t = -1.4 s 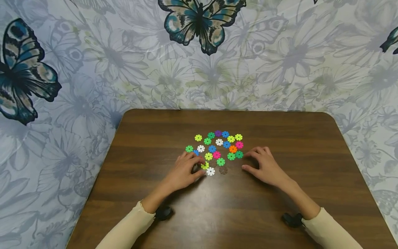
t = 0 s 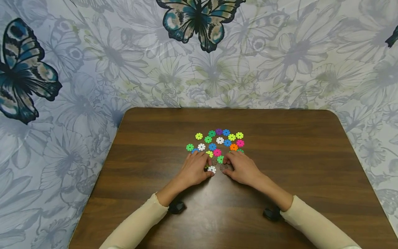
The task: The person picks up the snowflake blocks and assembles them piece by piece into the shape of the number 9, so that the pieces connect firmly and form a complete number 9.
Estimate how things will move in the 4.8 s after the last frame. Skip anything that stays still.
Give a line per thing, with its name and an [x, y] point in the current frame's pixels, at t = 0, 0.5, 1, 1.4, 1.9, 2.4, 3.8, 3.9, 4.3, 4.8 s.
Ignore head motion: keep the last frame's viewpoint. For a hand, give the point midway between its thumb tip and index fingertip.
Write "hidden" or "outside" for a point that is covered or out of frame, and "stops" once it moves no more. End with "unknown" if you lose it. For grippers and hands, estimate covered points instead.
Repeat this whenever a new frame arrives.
white snowflake block: [212, 169] [211, 168] [211, 161] [209, 154] [210, 154] [210, 155] [213, 163] [213, 163] [216, 164] [211, 163]
brown snowflake block: [224, 168] [225, 167] [228, 159] [229, 151] [227, 150] [221, 151] [219, 162] [219, 161] [221, 163] [218, 161]
left hand: [207, 170] [207, 166] [205, 159] [204, 153] [204, 155] [204, 155] [208, 162] [209, 162] [211, 163] [206, 164]
right hand: [218, 168] [221, 165] [224, 158] [227, 152] [226, 151] [219, 152] [216, 166] [216, 165] [219, 166] [217, 162]

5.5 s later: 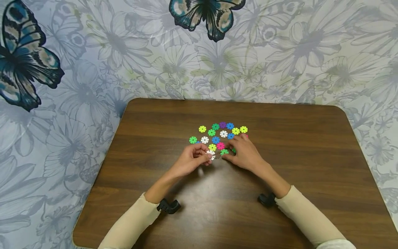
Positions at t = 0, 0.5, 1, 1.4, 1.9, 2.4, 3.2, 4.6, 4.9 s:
white snowflake block: [211, 155] [210, 154] [209, 151] [210, 151] [210, 151] [212, 152] [210, 148] [212, 161] [215, 164]
right hand: [219, 153] [220, 152] [222, 149] [223, 145] [223, 145] [223, 144] [223, 148] [220, 153] [219, 151]

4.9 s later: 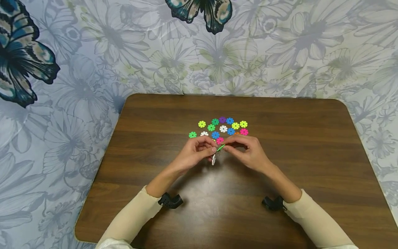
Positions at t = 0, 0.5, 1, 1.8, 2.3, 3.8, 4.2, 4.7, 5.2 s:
white snowflake block: [214, 160] [206, 160] [201, 160] [203, 158] [202, 158] [209, 168] [205, 168] [208, 166] [206, 169]
brown snowflake block: [215, 153] [207, 152] [202, 153] [205, 152] [204, 151] [208, 161] [205, 161] [204, 161] [203, 163]
green snowflake block: [220, 148] [211, 147] [206, 147] [210, 146] [210, 147] [211, 153] [207, 155] [205, 152] [204, 155]
brown snowflake block: hidden [217, 150] [216, 151] [217, 140] [216, 141] [211, 145] [209, 147] [206, 145] [205, 147]
pink snowflake block: [220, 140] [220, 140] [220, 140] [220, 140] [220, 140] [220, 140] [220, 140] [220, 140] [214, 147]
left hand: [211, 148] [202, 149] [198, 149] [201, 148] [200, 148] [205, 148] [204, 148] [200, 146] [199, 148]
right hand: [219, 147] [216, 145] [210, 150] [213, 136] [212, 137] [209, 144] [210, 141] [214, 151] [214, 148]

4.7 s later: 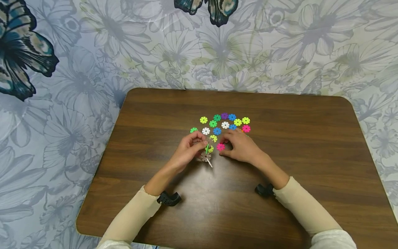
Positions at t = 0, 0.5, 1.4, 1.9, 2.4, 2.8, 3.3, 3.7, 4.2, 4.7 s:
white snowflake block: [210, 163] [208, 166] [210, 164] [211, 167] [208, 169] [208, 170] [221, 173] stops
brown snowflake block: [206, 158] [204, 160] [206, 158] [207, 162] [206, 162] [206, 164] [216, 169] stops
green snowflake block: [207, 149] [206, 152] [206, 149] [207, 154] [207, 155] [207, 156] [213, 160] stops
brown snowflake block: [208, 142] [207, 143] [207, 142] [209, 146] [211, 147] [210, 149] [214, 152] [214, 152] stops
left hand: [201, 143] [200, 145] [201, 142] [203, 145] [205, 146] [206, 147] [211, 149] [212, 148] [209, 148] [209, 148]
right hand: [216, 148] [216, 145] [217, 141] [215, 141] [215, 143] [215, 146] [214, 146] [220, 138] [232, 138] [232, 140]

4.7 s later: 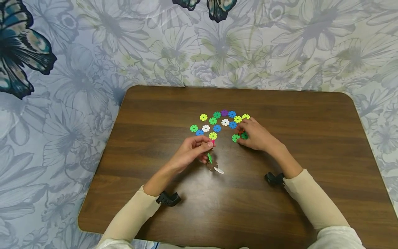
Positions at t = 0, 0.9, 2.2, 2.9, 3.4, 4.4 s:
white snowflake block: [219, 170] [217, 174] [215, 176] [205, 171] [200, 173] [216, 175]
brown snowflake block: [213, 167] [211, 168] [209, 172] [199, 167] [195, 169] [209, 172]
green snowflake block: [210, 158] [211, 160] [208, 163] [197, 160] [193, 161] [205, 164]
brown snowflake block: [211, 151] [213, 152] [208, 156] [196, 154] [194, 154] [203, 156]
pink snowflake block: [214, 143] [216, 145] [210, 149] [197, 149] [196, 148] [204, 150]
green snowflake block: [236, 138] [221, 139] [216, 143] [202, 140] [201, 142] [208, 143]
yellow snowflake block: [210, 146] [210, 146] [210, 146] [210, 146] [210, 146] [214, 137]
left hand: [208, 146] [210, 148] [208, 144] [195, 140] [195, 140] [200, 142]
right hand: [232, 137] [216, 135] [209, 139] [204, 145] [205, 144] [214, 136]

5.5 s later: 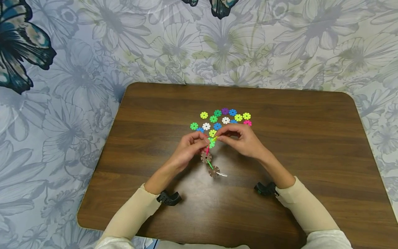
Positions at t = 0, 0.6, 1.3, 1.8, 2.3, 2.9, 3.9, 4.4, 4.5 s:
white snowflake block: [222, 174] [231, 170] [235, 165] [231, 167] [225, 174] stops
brown snowflake block: [214, 172] [223, 169] [226, 166] [224, 167] [217, 173] [215, 175] [215, 174] [219, 175] [219, 175]
green snowflake block: [210, 165] [217, 164] [220, 163] [217, 165] [211, 167] [210, 169] [210, 168] [213, 170] [212, 171]
yellow snowflake block: [213, 133] [213, 133] [213, 133] [213, 133] [215, 134] [219, 134] [218, 137] [218, 139] [218, 141]

